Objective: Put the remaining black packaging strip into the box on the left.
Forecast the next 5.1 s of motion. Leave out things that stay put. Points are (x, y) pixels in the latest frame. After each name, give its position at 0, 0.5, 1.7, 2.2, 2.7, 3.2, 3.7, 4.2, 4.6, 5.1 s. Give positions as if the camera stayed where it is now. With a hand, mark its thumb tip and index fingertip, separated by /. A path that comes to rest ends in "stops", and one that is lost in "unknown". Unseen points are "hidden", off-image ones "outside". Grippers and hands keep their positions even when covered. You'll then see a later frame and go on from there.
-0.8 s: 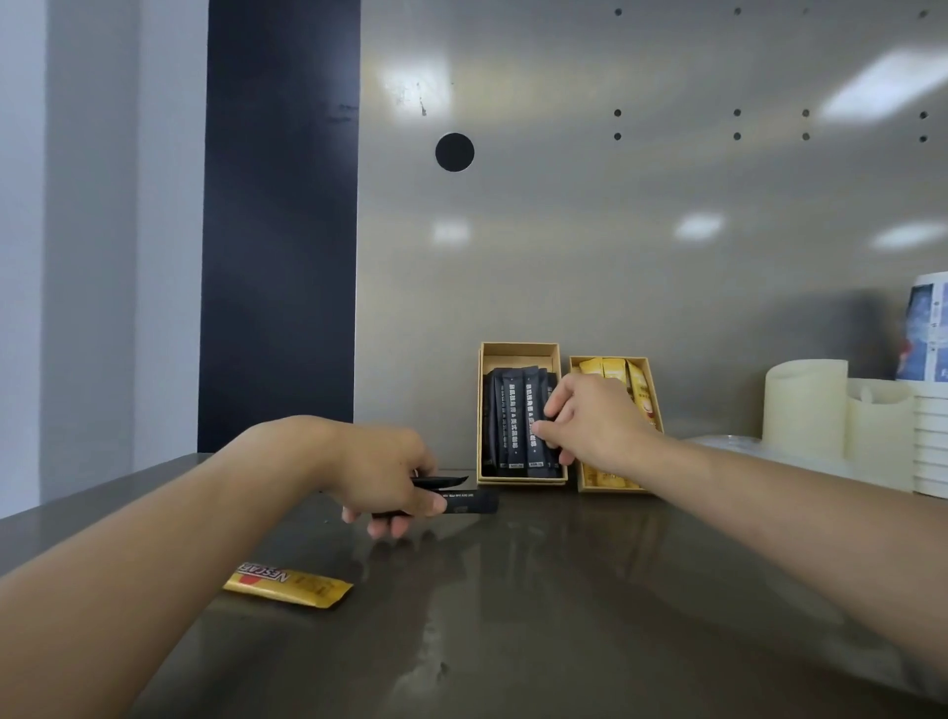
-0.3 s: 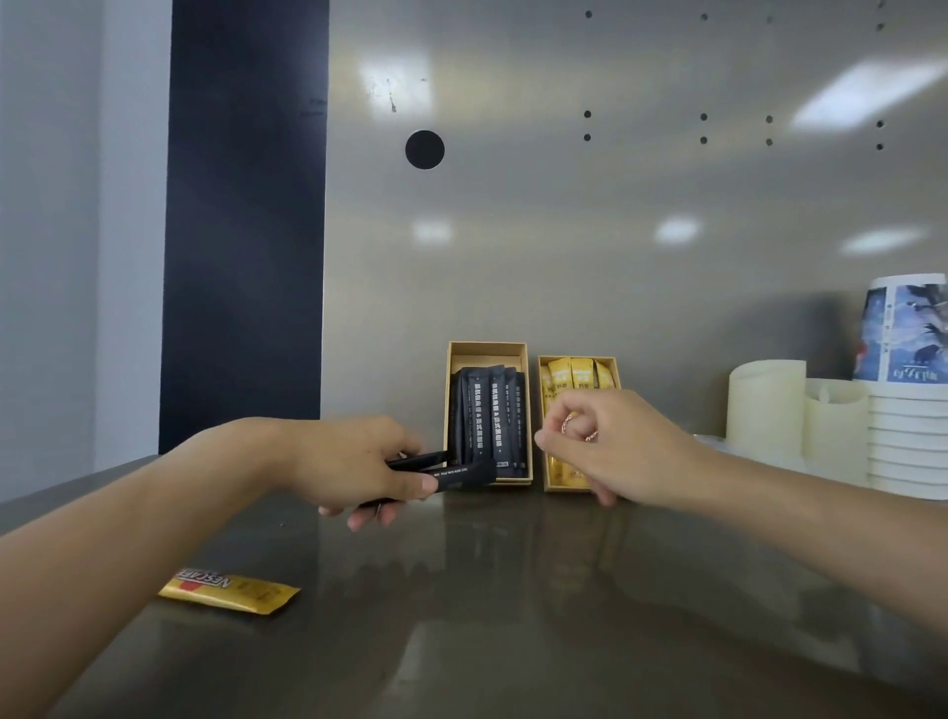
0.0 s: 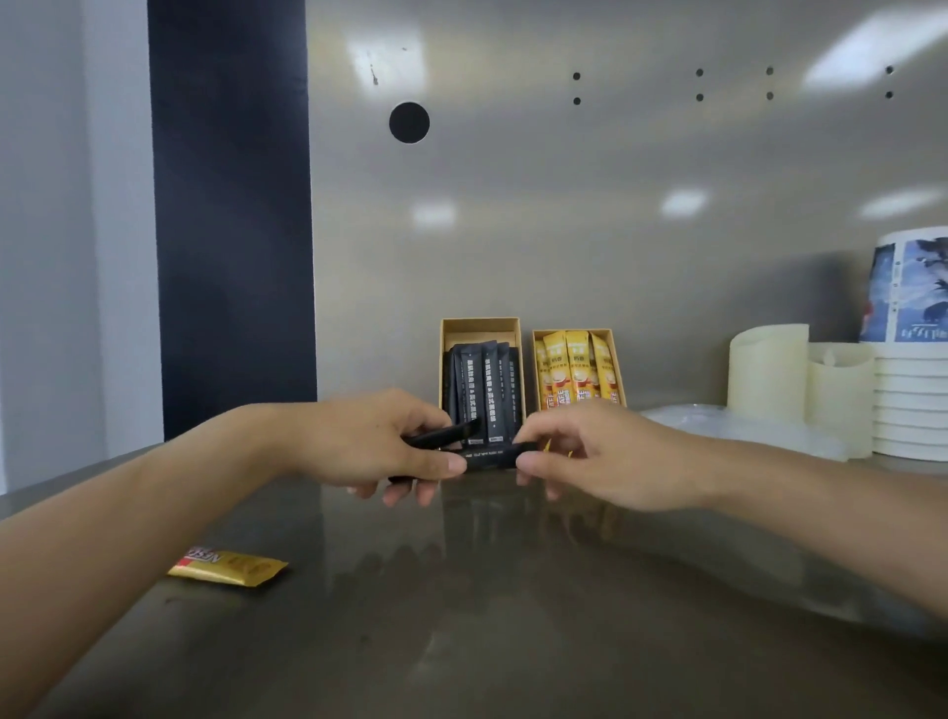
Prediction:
black stick sachet: (477, 460) (489, 411) (511, 387) (463, 376) (514, 376) (516, 376) (517, 381) (517, 381) (517, 381) hidden
black stick sachet: (422, 440) (398, 403) (393, 367) (385, 360) (456, 363) (461, 379) (455, 381) (455, 381) (455, 381) hidden
yellow Nescafe stick sachet: (207, 563) (207, 563) (207, 563) (207, 563) (207, 563) (207, 563) (207, 563) (207, 563) (137, 577) (502, 381)
left hand: (467, 464)/(446, 474) (439, 414)/(432, 433) (437, 348)/(440, 407) (412, 330)/(420, 358) (452, 345)/(449, 351) (455, 369)/(435, 355) (446, 347)/(427, 353) (317, 482)/(337, 490) (225, 596)/(250, 573) (504, 302)/(492, 320)
right hand: (514, 458)/(514, 468) (541, 395)/(535, 420) (547, 387)/(536, 365) (473, 355)/(468, 325) (511, 359)/(505, 331) (501, 365)/(498, 323) (501, 361)/(505, 320) (369, 461)/(394, 462) (385, 517)/(405, 514) (487, 391)/(492, 402)

